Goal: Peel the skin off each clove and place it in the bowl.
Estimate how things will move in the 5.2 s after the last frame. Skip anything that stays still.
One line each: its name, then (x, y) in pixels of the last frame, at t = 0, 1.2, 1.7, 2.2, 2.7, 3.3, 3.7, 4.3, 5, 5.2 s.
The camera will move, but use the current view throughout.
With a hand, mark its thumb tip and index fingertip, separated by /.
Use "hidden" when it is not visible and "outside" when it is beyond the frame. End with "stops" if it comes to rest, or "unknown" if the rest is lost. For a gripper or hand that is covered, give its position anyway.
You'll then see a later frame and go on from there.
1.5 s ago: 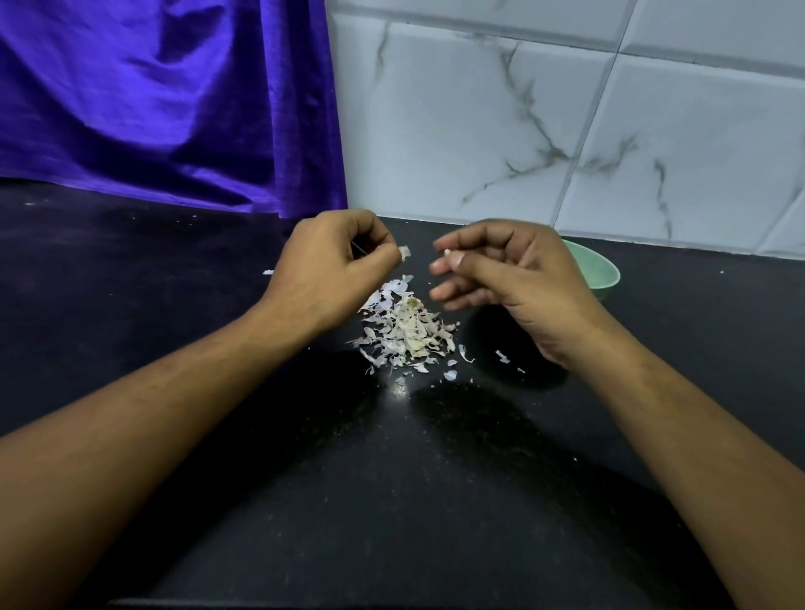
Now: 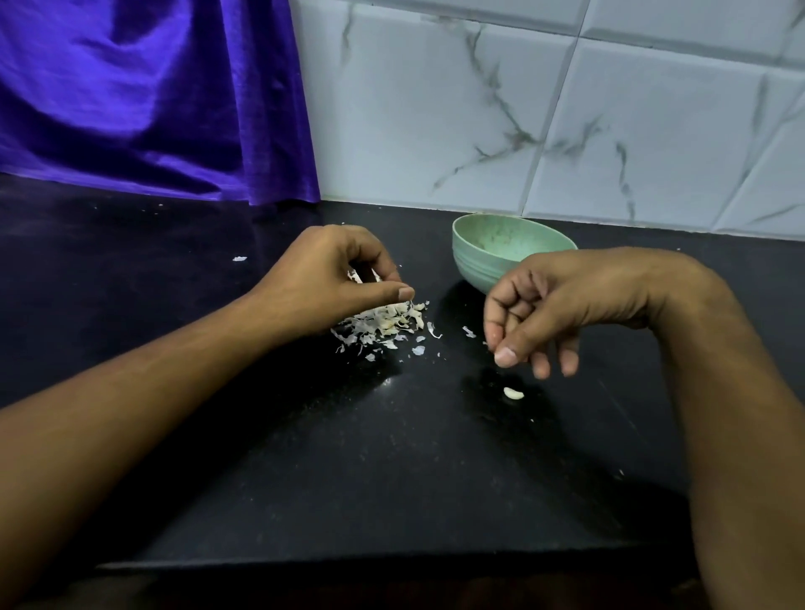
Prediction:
small peeled garlic clove: (513, 394) (458, 312) (528, 210) hidden hidden hidden hidden hidden hidden hidden
garlic clove with papery skin: hidden hidden hidden hidden hidden (380, 320) (390, 273) (382, 265) (377, 271) (376, 268)
left hand: (413, 293)/(396, 291) (407, 281)/(395, 289) (404, 276)/(392, 286) (392, 266)/(391, 272) (365, 296)/(352, 280) (371, 292)/(371, 283) (386, 258)/(376, 278) (389, 262)/(371, 287) (380, 269)/(372, 284) (375, 265)/(370, 277)
right hand: (507, 368)/(500, 354) (466, 321)/(464, 317) (530, 217)/(532, 212) (507, 206)/(500, 207) (390, 303)/(394, 286) (377, 322)/(383, 317) (392, 281)/(389, 268) (392, 273)/(389, 255) (383, 274)/(383, 271) (379, 279)/(380, 271)

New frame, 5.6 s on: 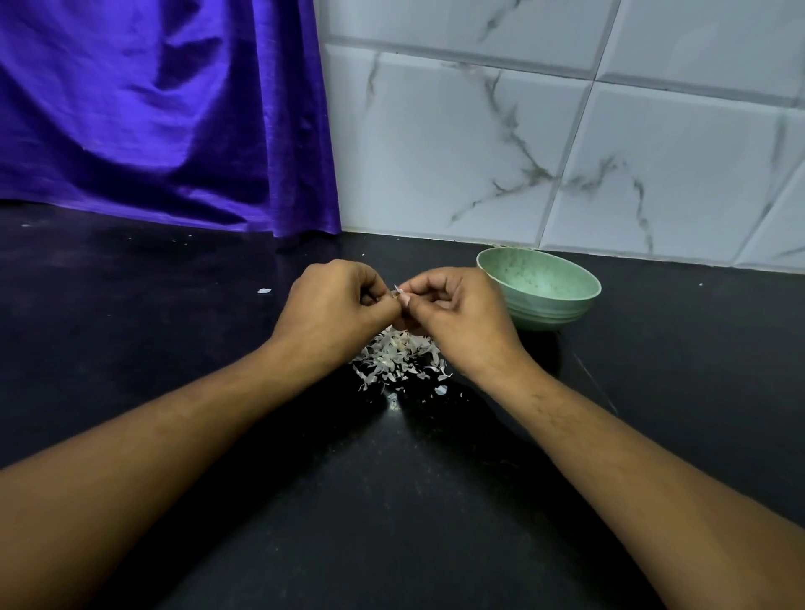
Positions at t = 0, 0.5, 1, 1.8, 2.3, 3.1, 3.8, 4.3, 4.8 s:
garlic clove with papery skin: (399, 296) (403, 290) (405, 284) (405, 284) (399, 283) (409, 282) (405, 286) (401, 282) (411, 271)
left hand: (403, 295)/(388, 312) (400, 296)/(385, 316) (401, 291)/(397, 301) (399, 281)/(399, 285) (399, 282)/(397, 280) (406, 277)/(398, 290) (399, 284)/(396, 291) stops
right hand: (403, 300)/(396, 299) (405, 297)/(399, 300) (411, 290)/(409, 287) (410, 289)/(408, 289) (407, 304)/(426, 299) (409, 289)/(410, 282) (409, 296)/(406, 287) (400, 293)/(403, 280) (415, 278)/(407, 263)

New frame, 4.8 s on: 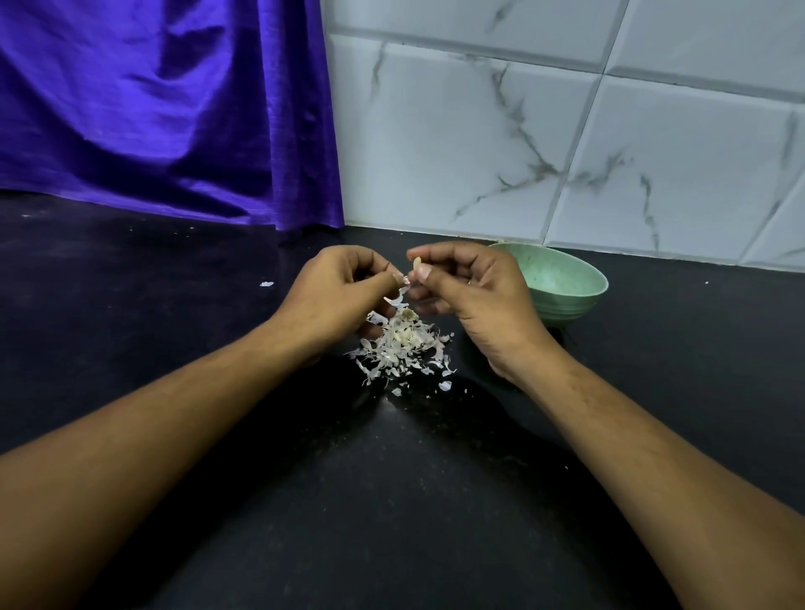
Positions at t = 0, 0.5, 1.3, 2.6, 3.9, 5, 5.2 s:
left hand: (402, 275)/(398, 288) (406, 276)/(404, 283) (408, 272)/(406, 276) (401, 277)/(401, 283) (406, 274)/(404, 287) (400, 256)/(403, 285) (410, 268)/(402, 284)
right hand: (420, 271)/(412, 257) (416, 283)/(410, 273) (420, 281)/(420, 275) (412, 277)/(409, 265) (417, 286)/(409, 270) (422, 271)/(411, 258) (418, 280)/(417, 272)

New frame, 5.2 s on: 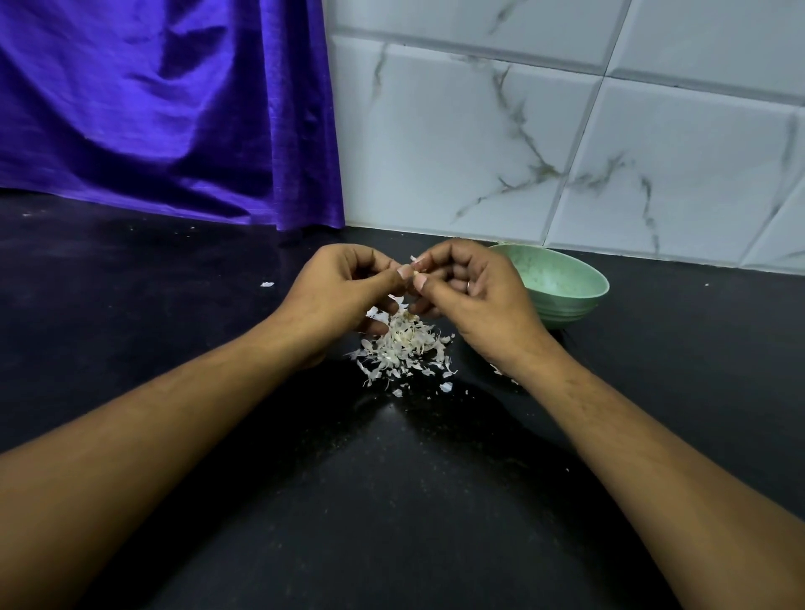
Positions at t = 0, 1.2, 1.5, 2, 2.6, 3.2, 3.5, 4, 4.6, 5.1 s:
garlic clove with papery skin: (414, 273) (426, 263) (414, 278) (409, 289) (407, 280) (409, 277) (409, 273) (429, 257) (423, 265) (412, 273)
left hand: (411, 269)/(403, 285) (389, 274)/(396, 296) (410, 288)/(393, 289) (406, 284)/(406, 295) (397, 287)/(398, 298) (399, 283)/(398, 293) (407, 278)/(402, 291) (392, 268)/(394, 296) (385, 273)/(401, 279) (410, 268)/(403, 279)
right hand: (418, 281)/(418, 273) (430, 270)/(421, 255) (421, 276)/(420, 270) (414, 290)/(417, 284) (413, 283)/(412, 276) (416, 278)/(409, 279) (416, 281)/(410, 276) (429, 260)/(418, 255) (423, 277)/(424, 266) (415, 283)/(410, 271)

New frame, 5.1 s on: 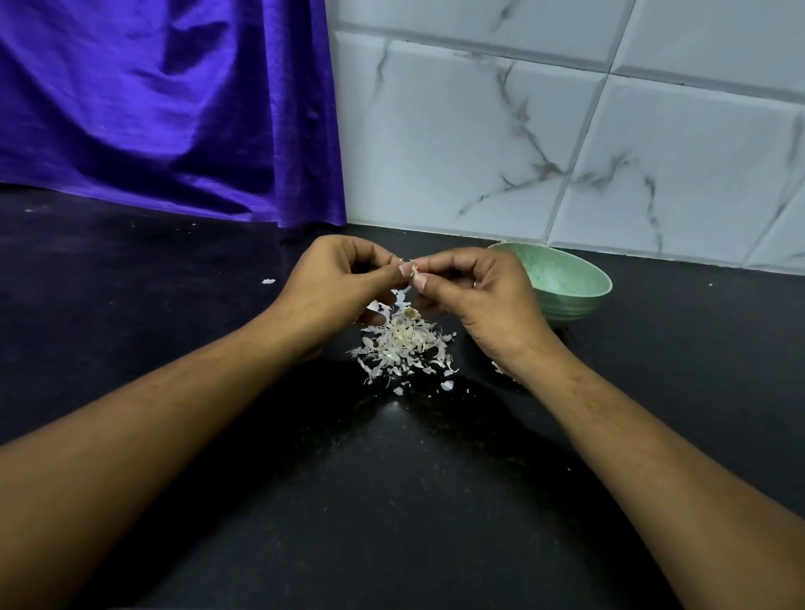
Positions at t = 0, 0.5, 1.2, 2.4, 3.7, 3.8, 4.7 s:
left hand: (412, 265)/(404, 277) (408, 269)/(402, 280) (398, 261)/(386, 288) (403, 270)/(402, 279) (407, 271)/(404, 279) (411, 267)/(408, 276) (408, 264)/(407, 273)

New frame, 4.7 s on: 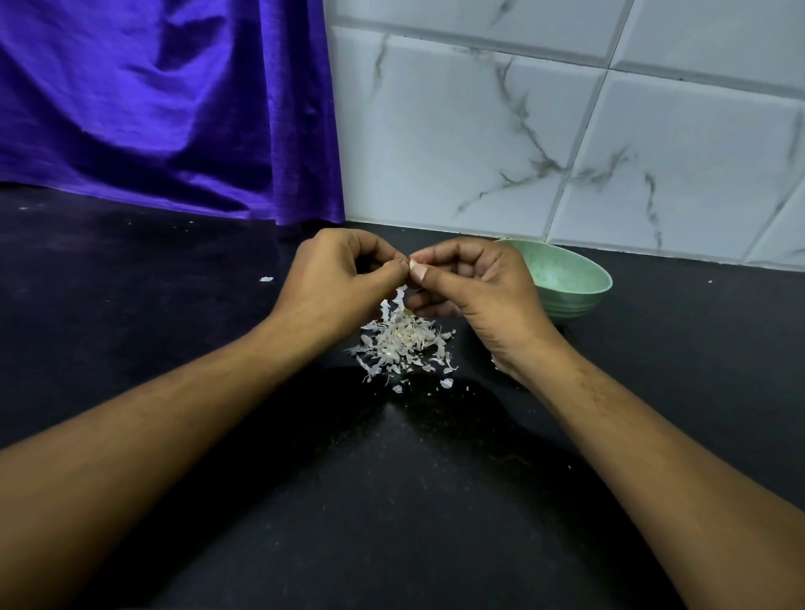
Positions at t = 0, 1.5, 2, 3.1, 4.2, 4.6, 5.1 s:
garlic clove with papery skin: (413, 264) (419, 269) (412, 272) (427, 272) (411, 273) (417, 267) (421, 265)
right hand: (416, 274)/(414, 267) (412, 275)/(419, 267) (412, 279)/(414, 272) (423, 274)/(429, 272) (413, 284)/(410, 277) (417, 275)/(418, 269) (425, 268)/(429, 262)

